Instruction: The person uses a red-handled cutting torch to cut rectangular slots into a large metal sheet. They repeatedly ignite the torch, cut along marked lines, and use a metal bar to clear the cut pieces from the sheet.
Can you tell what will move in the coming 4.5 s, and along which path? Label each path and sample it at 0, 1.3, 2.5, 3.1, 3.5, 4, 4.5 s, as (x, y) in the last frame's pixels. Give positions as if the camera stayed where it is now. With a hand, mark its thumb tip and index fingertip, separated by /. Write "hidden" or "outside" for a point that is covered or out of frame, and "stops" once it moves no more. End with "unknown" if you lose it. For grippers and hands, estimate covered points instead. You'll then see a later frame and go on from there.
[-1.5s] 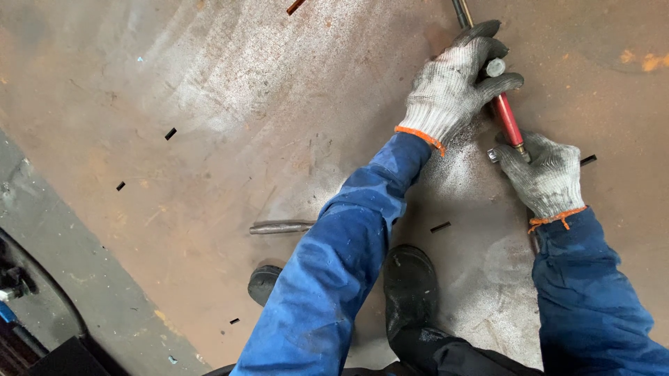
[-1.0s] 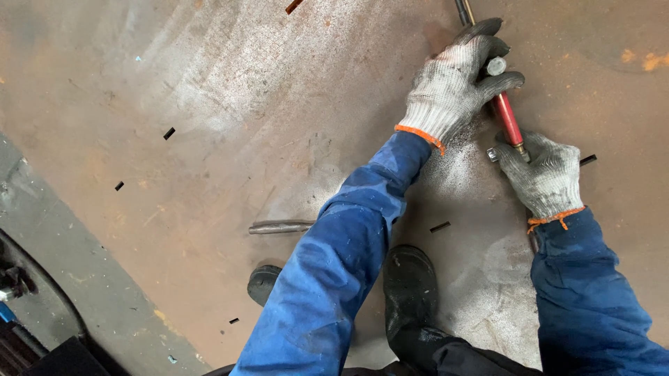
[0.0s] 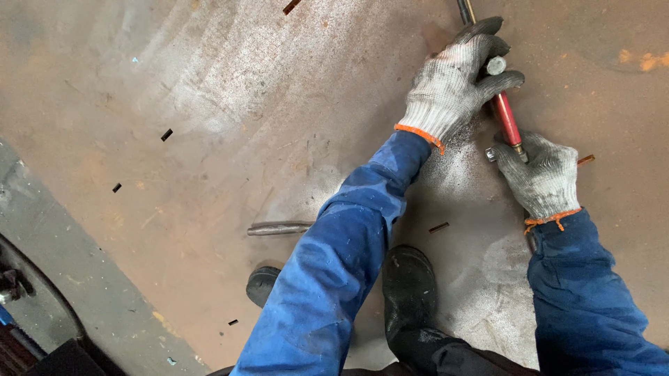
red-handled cutting torch: (494, 73) (499, 77) (354, 18) (346, 15) outside (486, 19) (459, 65)
metal bar with thin crosspiece: (307, 227) (307, 227) (307, 227) (307, 227) (337, 172) (365, 121) (311, 187)
left hand: (518, 81)/(502, 45) (516, 90)/(506, 56) (403, 46)/(383, 21) (385, 43)/(367, 18) unknown
right hand: (492, 154)/(510, 137) (495, 155)/(509, 141) (439, 124)/(445, 106) (434, 114)/(440, 84) (436, 102)/(441, 75) (499, 136)/(511, 128) (468, 150)/(476, 140)

